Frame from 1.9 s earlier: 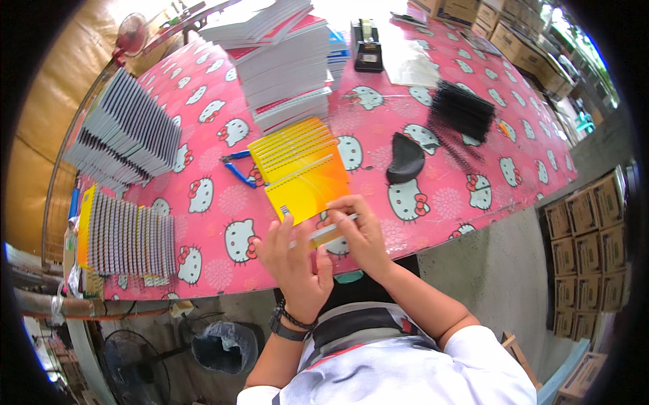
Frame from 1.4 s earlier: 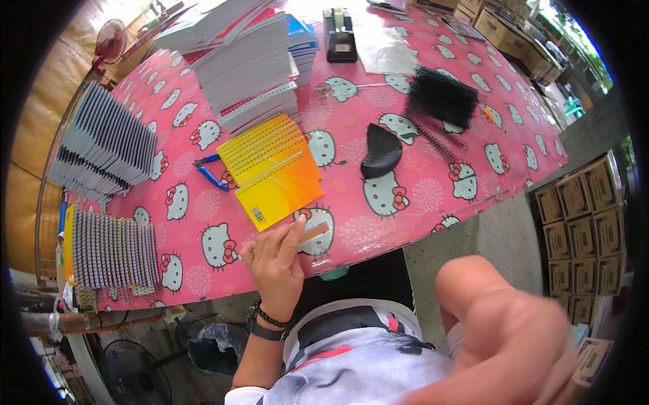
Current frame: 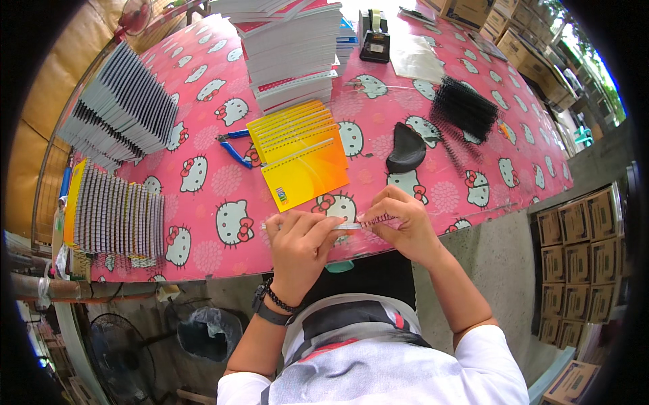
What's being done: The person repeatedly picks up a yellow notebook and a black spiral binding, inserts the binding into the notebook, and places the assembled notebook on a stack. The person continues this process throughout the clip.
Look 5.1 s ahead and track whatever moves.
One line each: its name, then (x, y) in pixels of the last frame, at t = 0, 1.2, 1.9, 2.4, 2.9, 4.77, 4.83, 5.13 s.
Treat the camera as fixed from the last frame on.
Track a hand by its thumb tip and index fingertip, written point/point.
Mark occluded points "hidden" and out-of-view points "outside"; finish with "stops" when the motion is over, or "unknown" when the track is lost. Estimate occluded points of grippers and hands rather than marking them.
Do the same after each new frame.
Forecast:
black curved rubber pad: (407, 149) (403, 212) (369, 230) (336, 216) (325, 221) (401, 142) stops
yellow notebook: (335, 230) (321, 240) (311, 228) (325, 229) (328, 238) (94, 270) (71, 263) (72, 205)
black spiral binding coil: (383, 220) (383, 246) (369, 253) (363, 245) (344, 246) hidden hidden (57, 211)
left hand: (339, 233)/(338, 221) (331, 245)/(324, 236) (329, 233)/(292, 203) (328, 239)/(302, 223) (329, 239)/(304, 223) (122, 243)/(72, 220) (75, 235)/(45, 228) (68, 214)/(64, 213)
right hand: (371, 226)/(363, 215) (423, 225)/(385, 204) (377, 240)/(357, 220) (366, 237)/(344, 219) (332, 232)/(321, 212) (94, 253)/(72, 216) (57, 209)/(43, 159) (80, 155)/(86, 144)

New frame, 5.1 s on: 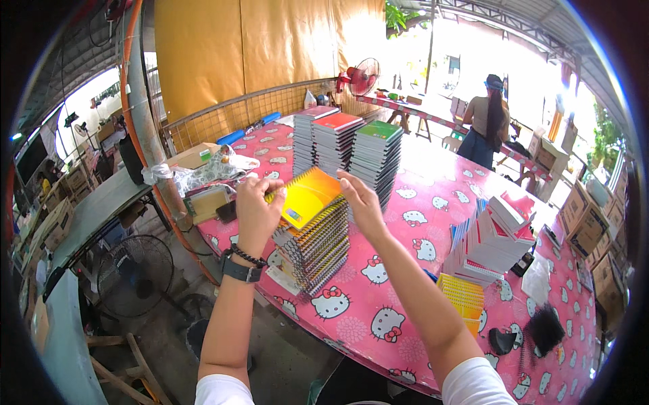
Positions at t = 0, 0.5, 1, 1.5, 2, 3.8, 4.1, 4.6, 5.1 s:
black curved rubber pad: (501, 340) (501, 340) (501, 340) (501, 340) (501, 340) (498, 330) (501, 348) (471, 372) (473, 370)
yellow notebook: (465, 322) (465, 322) (460, 332) (464, 333) (457, 353) (444, 357) (447, 360) (444, 364) (437, 359)
black spiral binding coil: hidden hidden hidden hidden hidden (474, 382) (454, 384) (454, 389) (457, 382)
left hand: (280, 189)/(272, 181) (211, 203)/(208, 189) (445, 340)/(457, 317) (446, 342)/(454, 326) (443, 363)/(462, 353) (450, 376)/(454, 369) (445, 378)/(447, 367) (431, 379)/(436, 368) (426, 366)/(424, 346)
right hand: (343, 177)/(341, 171) (371, 233)/(381, 207) (453, 333)/(469, 317) (465, 339)/(476, 326) (534, 329)/(537, 320) (484, 342)/(502, 324) (503, 360)/(488, 346) (462, 380)/(462, 367) (466, 379)/(461, 365)

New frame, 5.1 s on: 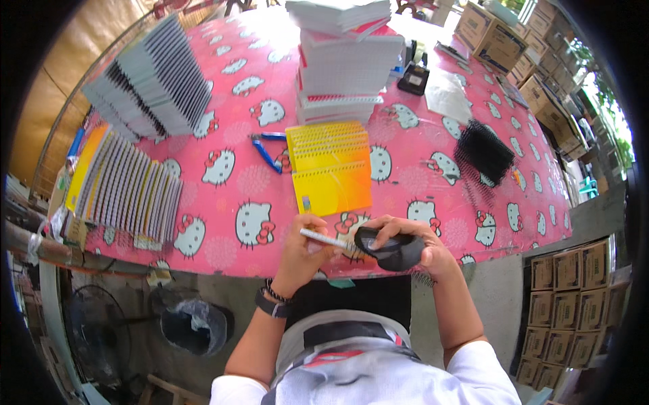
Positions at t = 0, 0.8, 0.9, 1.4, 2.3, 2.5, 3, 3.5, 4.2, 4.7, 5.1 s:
black curved rubber pad: (390, 248) (354, 224) (349, 224) (430, 185) stops
yellow notebook: (335, 243) (338, 245) (343, 245) (356, 233) (237, 253) (179, 253) (87, 161) (91, 169) (97, 165) (82, 168) (82, 168)
yellow notebook: (333, 188) (333, 188) (333, 188) (333, 188) (333, 188) (333, 188) (333, 188) (333, 188) (333, 188) (336, 190) (357, 183)
black spiral binding coil: (385, 260) (365, 251) (362, 251) (367, 228) (243, 244) (184, 240) (94, 164) (100, 176) (107, 175) (91, 171) (91, 171)
left hand: (338, 249)/(320, 226) (345, 249)/(325, 228) (343, 248)/(326, 229) (348, 232)/(336, 223) (270, 241)/(254, 237) (208, 238)/(184, 220) (68, 177)/(75, 174) (62, 187)/(80, 177) (72, 185)/(78, 170) (90, 308)/(82, 291) (335, 215)/(334, 187)
right hand: (387, 262)/(374, 240) (356, 248)/(343, 221) (348, 248)/(342, 215) (351, 251)/(355, 215) (253, 251)/(248, 232) (199, 248)/(186, 228) (116, 110)/(120, 108) (111, 118)/(122, 117) (112, 119)/(117, 103) (363, 176)/(383, 151) (372, 180)/(390, 157)

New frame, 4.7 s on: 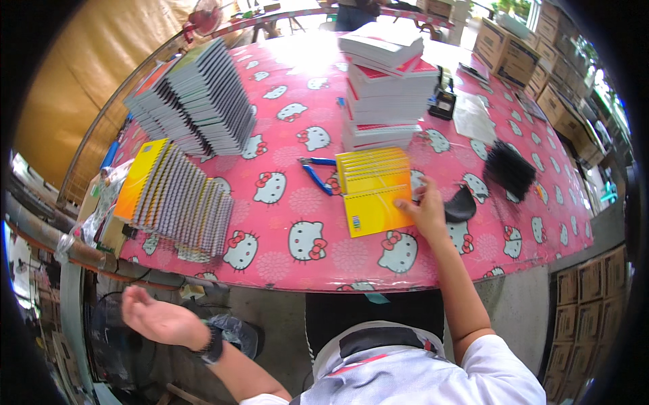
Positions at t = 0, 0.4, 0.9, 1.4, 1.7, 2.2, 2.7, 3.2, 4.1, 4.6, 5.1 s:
black curved rubber pad: (459, 206) (459, 206) (459, 206) (459, 206) (459, 206) (459, 206) (459, 206) (459, 206) (454, 207) (449, 204) (422, 247)
yellow notebook: (378, 211) (398, 203) (402, 227) (400, 254) (405, 252) (385, 251) (382, 249) (384, 248) (380, 251) (391, 258) (382, 259)
black spiral binding coil: hidden hidden hidden hidden (502, 186) (478, 210) (437, 245) (431, 250) (438, 260) (431, 268) (415, 271)
left hand: (133, 311)/(125, 293) (382, 231)/(383, 207) (383, 230)/(400, 214) (387, 256)/(403, 240) (393, 256)/(407, 243) (398, 257)/(406, 245) (399, 256)/(405, 244) (398, 255)/(404, 246) (411, 267)/(409, 254) (406, 264)/(402, 248) (389, 268)/(385, 260)
right hand: (401, 198)/(418, 175) (409, 202)/(424, 180) (405, 242)/(415, 208) (481, 191)/(482, 182) (500, 180)/(502, 174) (412, 236)/(409, 217) (431, 255)/(427, 243) (430, 256)/(427, 253) (441, 221)/(454, 190) (440, 220)/(450, 199) (422, 262)/(414, 248)

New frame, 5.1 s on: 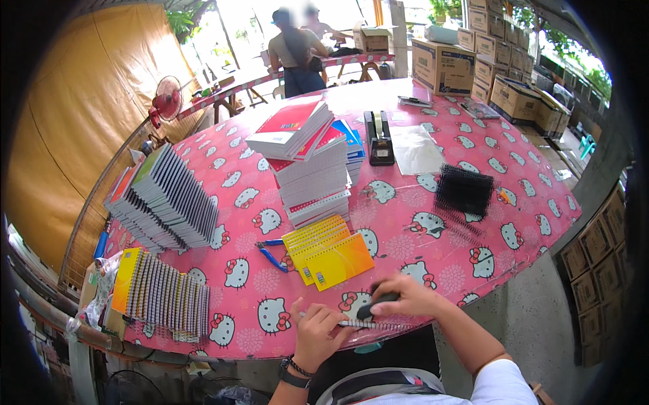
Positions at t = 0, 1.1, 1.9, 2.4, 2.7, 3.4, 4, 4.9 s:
black curved rubber pad: (377, 304) (355, 313) (400, 253) stops
yellow notebook: (340, 323) (349, 323) (361, 313) (343, 322) (316, 323) (123, 281) stops
yellow notebook: (340, 262) (340, 262) (340, 262) (340, 262) (340, 262) (340, 262) (343, 261) (342, 307)
black spiral binding coil: (377, 326) (375, 327) (355, 306) (341, 313) (307, 319) (112, 274) hidden hidden
left hand: (352, 328)/(345, 322) (343, 326)/(331, 319) (351, 318)/(338, 309) (340, 321)/(329, 313) (316, 320)/(305, 316) (108, 290)/(103, 291) (260, 290)/(239, 273) (346, 309)/(356, 288)
right hand: (378, 318)/(373, 305) (364, 314)/(358, 312) (364, 306)/(360, 284) (338, 322)/(338, 307) (314, 322)/(302, 313) (283, 254)/(274, 235) (357, 245)/(365, 236) (443, 230)/(439, 209)

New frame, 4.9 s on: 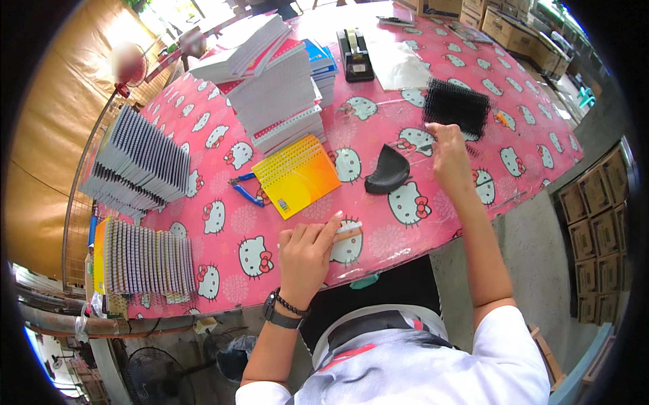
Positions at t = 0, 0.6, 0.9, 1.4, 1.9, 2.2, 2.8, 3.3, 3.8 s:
black curved rubber pad: (387, 170) (387, 170) (387, 170) (387, 170) (377, 219) (356, 245) (341, 222) (320, 237) (368, 180)
yellow notebook: (327, 237) (320, 243) (319, 244) (317, 249) (325, 248) (330, 249) (344, 242) (344, 242) (344, 235)
black spiral binding coil: (438, 142) (383, 221) (380, 228) (384, 244) (389, 245) (395, 258) (384, 243) (359, 247) (338, 230)
left hand: (331, 239)/(339, 214) (337, 240)/(341, 228) (337, 240)/(338, 231) (357, 252)/(349, 240) (340, 253)/(326, 245) (344, 255)/(327, 247) (338, 249)/(314, 236) (336, 248)/(314, 237) (328, 243)/(308, 235)
right hand: (435, 145)/(429, 122) (385, 229)/(373, 218) (380, 234)/(368, 226) (376, 228)/(363, 197) (396, 229)/(370, 220) (376, 257)/(361, 239) (360, 228)/(356, 213) (341, 239)/(338, 227) (377, 196)/(380, 168)

